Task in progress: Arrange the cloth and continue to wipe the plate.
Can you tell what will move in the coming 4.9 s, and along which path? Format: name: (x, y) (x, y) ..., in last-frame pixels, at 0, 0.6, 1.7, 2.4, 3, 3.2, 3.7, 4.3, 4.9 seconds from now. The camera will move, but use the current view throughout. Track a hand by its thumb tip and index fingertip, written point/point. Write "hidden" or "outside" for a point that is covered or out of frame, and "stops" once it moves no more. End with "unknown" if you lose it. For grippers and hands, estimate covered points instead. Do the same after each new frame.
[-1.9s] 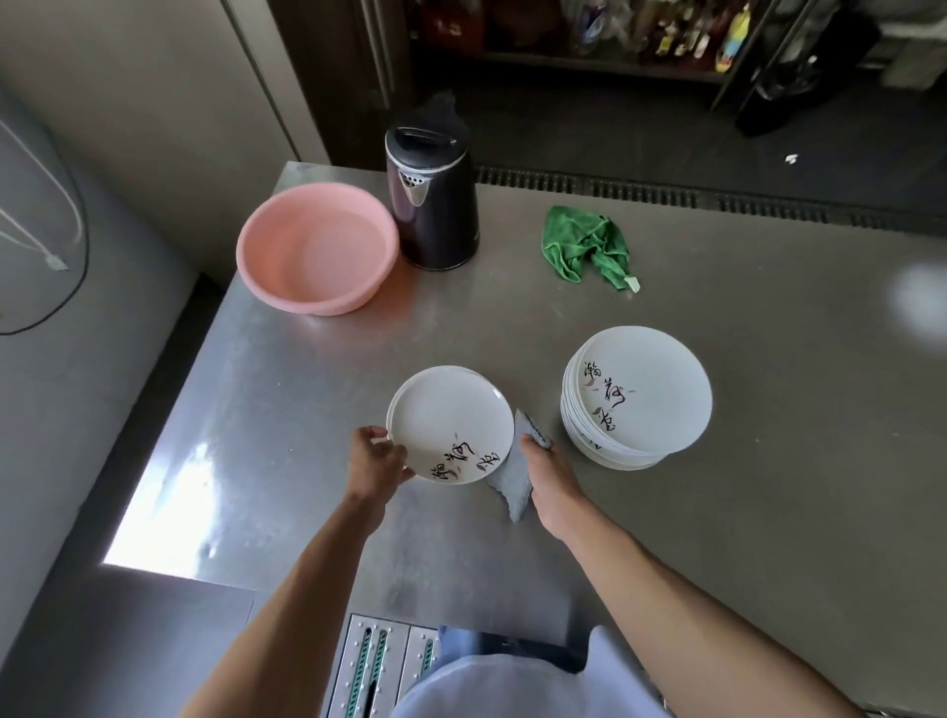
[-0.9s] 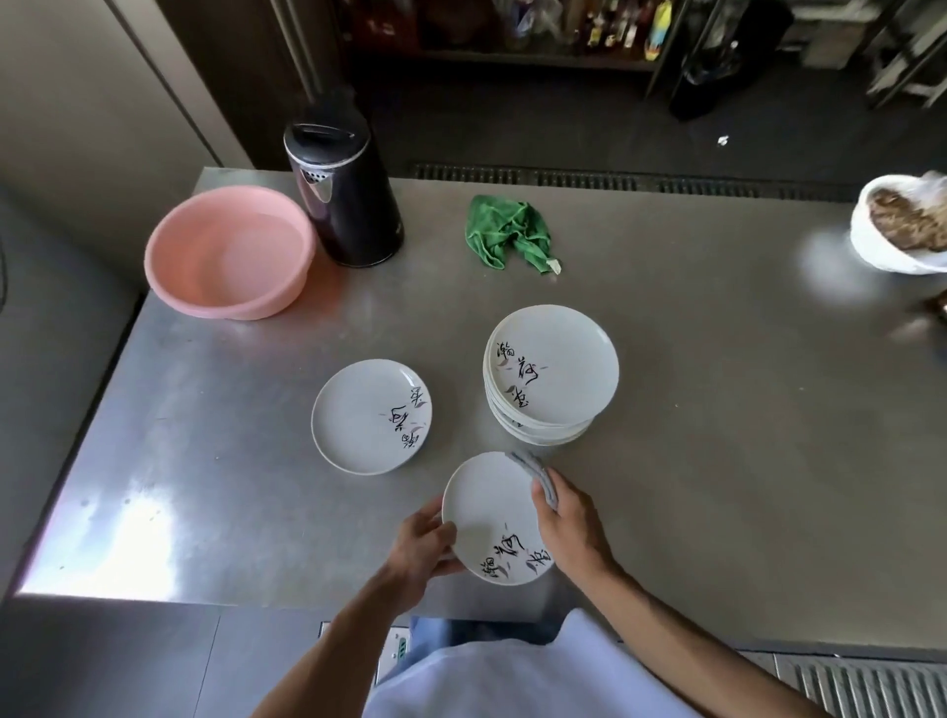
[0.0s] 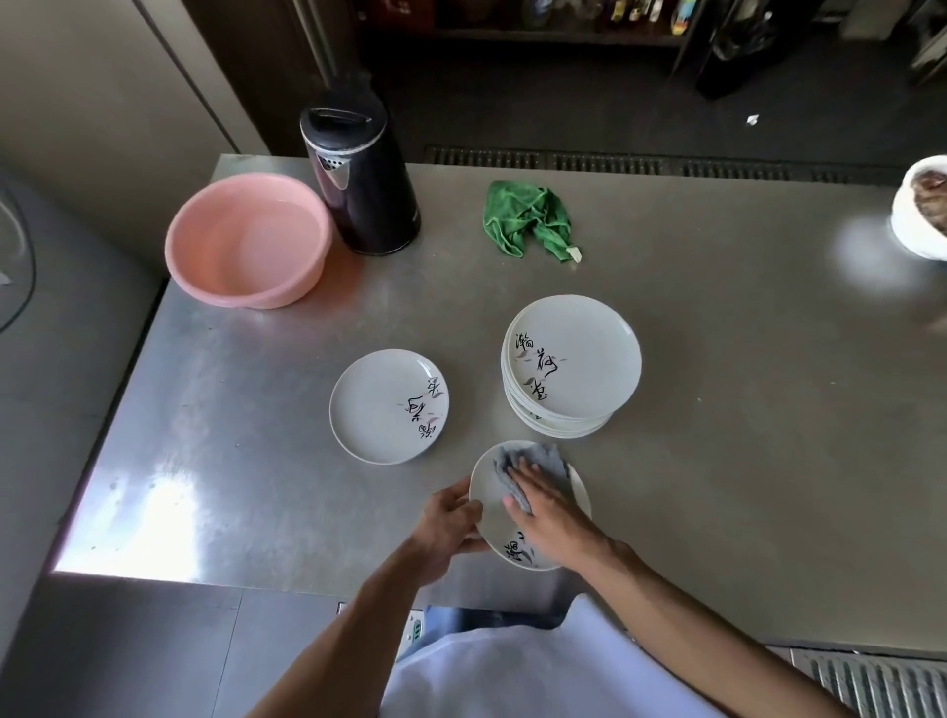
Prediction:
white plate with black calligraphy: (530, 505) (533, 517) (518, 518) (512, 533) (499, 525) (497, 523) (512, 527) (508, 517) (500, 498)
grey cloth: (533, 472) (507, 473) (521, 473) (485, 488) (517, 478) (490, 486) (476, 488) (478, 485) (498, 497)
left hand: (482, 512)/(501, 484) (483, 518)/(502, 495) (471, 519)/(494, 495) (470, 526)/(461, 527) (463, 543)/(472, 516) (458, 533)/(455, 524) (482, 534)/(488, 521) (477, 538)/(487, 520) (466, 515)/(483, 498)
right hand: (507, 490)/(504, 453) (491, 497)/(480, 459) (501, 490)/(496, 460) (479, 511)/(463, 476) (494, 504)/(503, 472) (479, 510)/(472, 476) (472, 516)/(468, 481) (471, 506)/(455, 478) (490, 518)/(477, 489)

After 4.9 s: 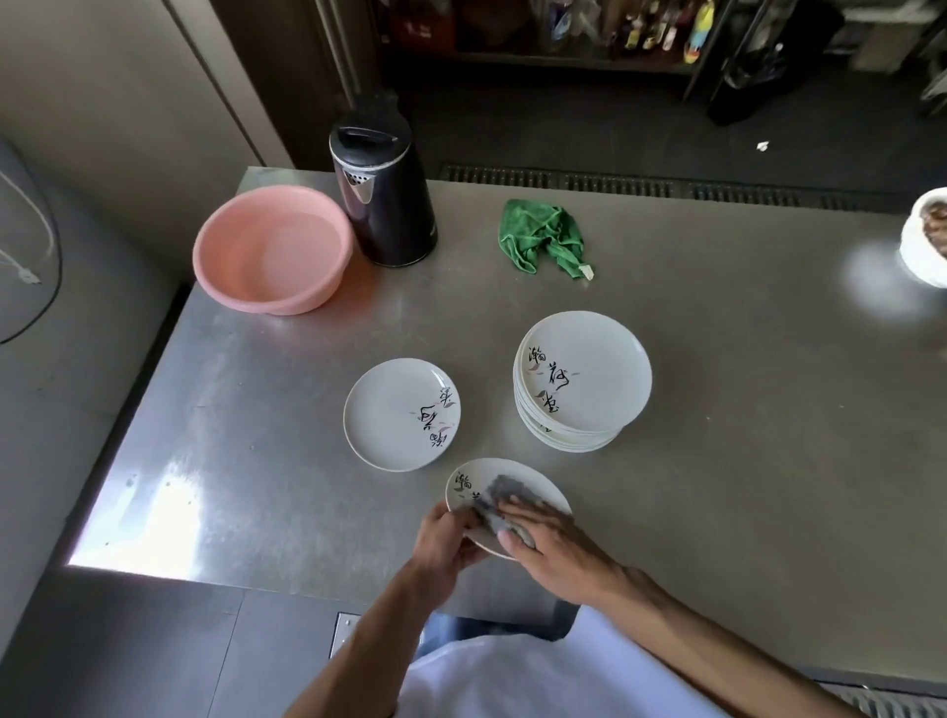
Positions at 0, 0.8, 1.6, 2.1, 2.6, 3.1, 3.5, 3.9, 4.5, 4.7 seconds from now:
white plate with black calligraphy: (509, 508) (515, 493) (502, 527) (505, 526) (506, 531) (516, 541) (504, 525) (508, 541) stops
grey cloth: (507, 506) (535, 445) (522, 477) (531, 506) (527, 521) (524, 478) (542, 470) (507, 485) stops
left hand: (475, 524)/(492, 508) (455, 457)/(465, 470) (467, 495)/(469, 508) (463, 488)/(471, 497) (467, 492)/(474, 502) (491, 503)/(499, 498) (481, 512)/(480, 507) (490, 522)/(494, 514) stops
right hand: (499, 528)/(487, 498) (515, 470)/(519, 449) (515, 485)/(512, 467) (522, 532)/(525, 484) (523, 553)/(511, 513) (520, 487)/(515, 451) (537, 472)/(537, 451) (506, 496)/(508, 458) (496, 496)/(476, 461) (498, 497)/(492, 458)

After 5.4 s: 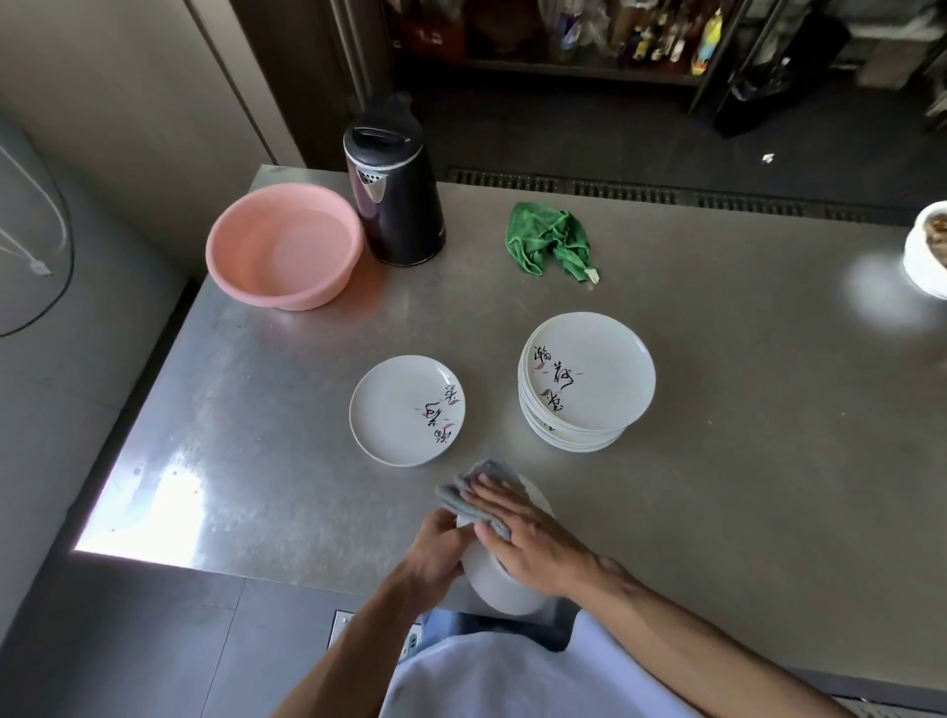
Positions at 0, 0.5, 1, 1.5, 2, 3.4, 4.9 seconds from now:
white plate with black calligraphy: (506, 542) (508, 533) (508, 538) (503, 526) (492, 499) (500, 444) (590, 373)
grey cloth: (478, 494) (523, 479) (505, 483) (539, 473) (559, 476) (588, 446) (560, 471)
left hand: (496, 523)/(498, 516) (495, 540)/(496, 517) (494, 534)/(496, 517) (485, 536)/(488, 513) (462, 501)/(469, 469) (449, 436)/(447, 447) (540, 390)/(522, 351)
right hand: (476, 519)/(461, 480) (518, 488)/(520, 448) (495, 496)/(496, 457) (537, 478)/(530, 466) (549, 470)/(538, 457) (576, 420)/(557, 410) (568, 454)/(551, 434)

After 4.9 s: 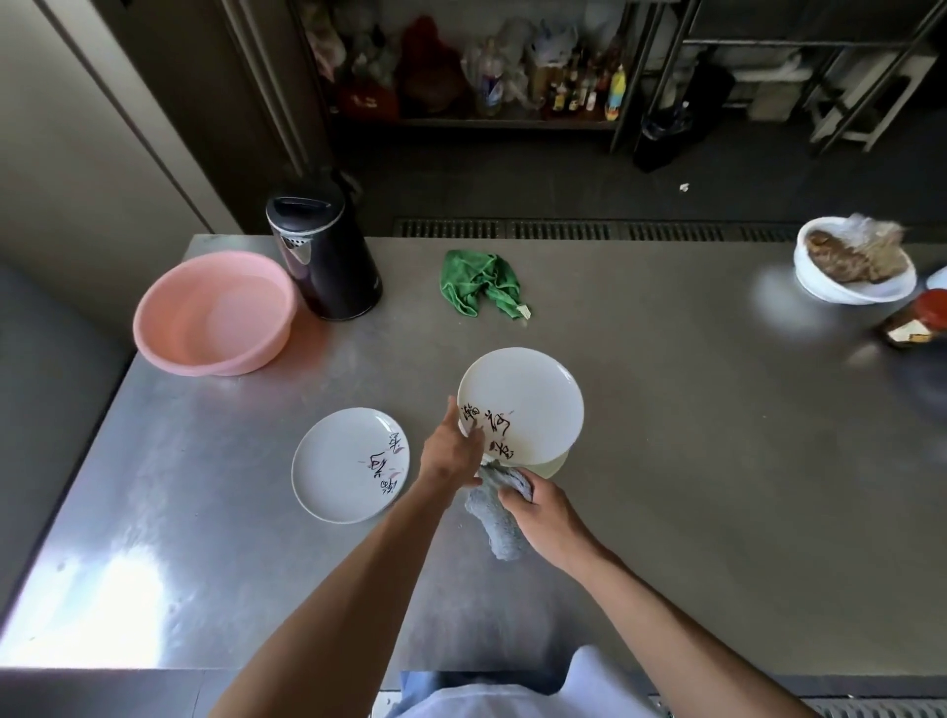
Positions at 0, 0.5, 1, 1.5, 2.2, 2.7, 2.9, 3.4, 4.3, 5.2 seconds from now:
white plate with black calligraphy: (351, 465) (351, 465) (342, 464) (337, 463) (419, 544) (489, 561) (508, 564) (489, 554) (485, 563) (459, 577)
grey cloth: (499, 508) (465, 520) (436, 525) (436, 524) (506, 519) (536, 516) (511, 529) (508, 529) (471, 520) (478, 530)
left hand: (475, 429)/(456, 393) (321, 489)/(305, 479) (309, 509)/(306, 510) (297, 509)/(298, 504) (364, 577)/(370, 523) (435, 586)/(445, 533) (453, 580)/(460, 532) (439, 554)/(452, 518) (439, 554)/(454, 525) (422, 588)/(437, 576)
right hand: (504, 490)/(487, 472) (463, 503)/(455, 509) (434, 504)/(423, 501) (434, 487)/(430, 496) (517, 494)/(511, 492) (531, 528)/(529, 498) (489, 546)/(490, 518) (500, 550)/(483, 521) (461, 542)/(455, 507) (456, 548)/(459, 518)

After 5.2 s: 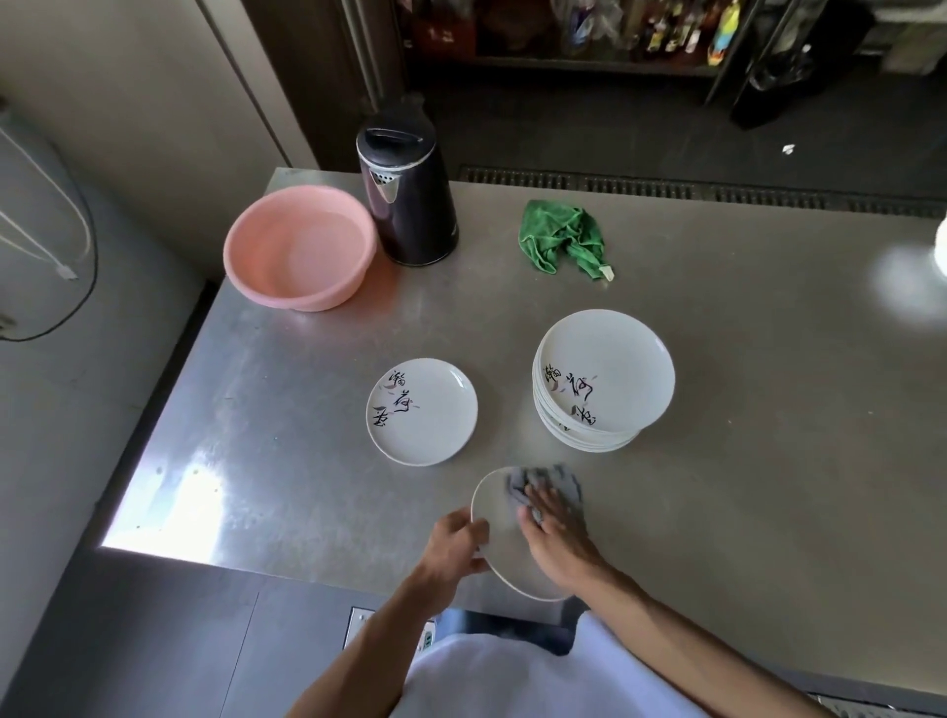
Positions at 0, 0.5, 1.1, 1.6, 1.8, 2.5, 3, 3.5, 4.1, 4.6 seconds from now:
white plate with black calligraphy: (528, 533) (514, 516) (529, 529) (520, 532) (525, 527) (522, 522) (507, 513) (524, 523) (520, 482) (536, 508)
grey cloth: (545, 490) (550, 488) (505, 494) (493, 489) (523, 487) (509, 485) (517, 500) (544, 487) (515, 510) (574, 451)
left hand: (490, 538)/(503, 529) (479, 543)/(481, 524) (495, 523)/(510, 515) (490, 521)/(492, 510) (489, 526)/(503, 508) (485, 526)/(496, 510) (469, 524)/(489, 512) (481, 518)/(476, 517) (464, 482)/(471, 451) (493, 494)/(486, 508)
right hand: (523, 505)/(525, 476) (529, 504)/(533, 476) (491, 524)/(488, 494) (493, 515)/(482, 485) (502, 511)/(509, 480) (499, 509)/(493, 479) (505, 531)/(500, 495) (516, 505)/(531, 476) (536, 538)/(506, 507) (568, 463)/(564, 450)

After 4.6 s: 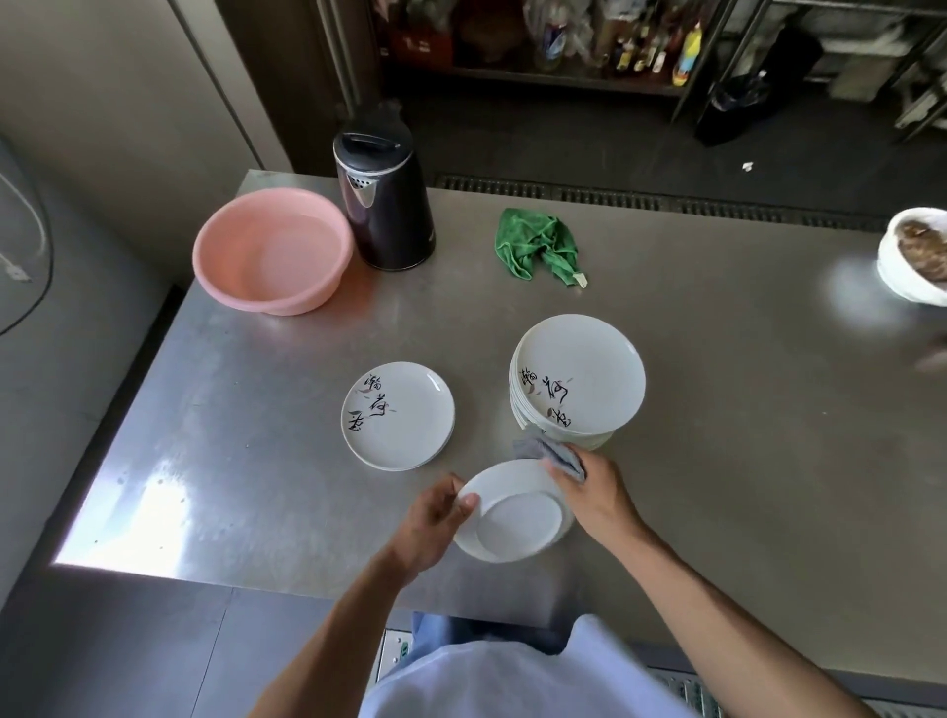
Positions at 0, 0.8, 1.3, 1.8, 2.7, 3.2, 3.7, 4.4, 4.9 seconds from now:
white plate with black calligraphy: (513, 509) (495, 521) (495, 525) (500, 539) (488, 530) (494, 531) (497, 539) (499, 543) (492, 515)
grey cloth: (550, 452) (523, 515) (519, 506) (490, 481) (475, 474) (537, 471) (474, 475) (553, 481) (526, 459)
left hand: (472, 497)/(464, 510) (451, 491)/(459, 501) (451, 492)/(460, 503) (468, 509)/(479, 503) (478, 523)/(482, 511) (468, 546)/(478, 522) (484, 526)/(491, 521) (476, 530)/(487, 513) (475, 505)/(484, 488)
right hand: (544, 464)/(540, 451) (517, 550)/(516, 500) (511, 538)/(511, 490) (485, 507)/(475, 469) (470, 496)/(462, 462) (526, 462)/(516, 468) (472, 512)/(464, 470) (540, 467)/(519, 458) (514, 480)/(518, 434)

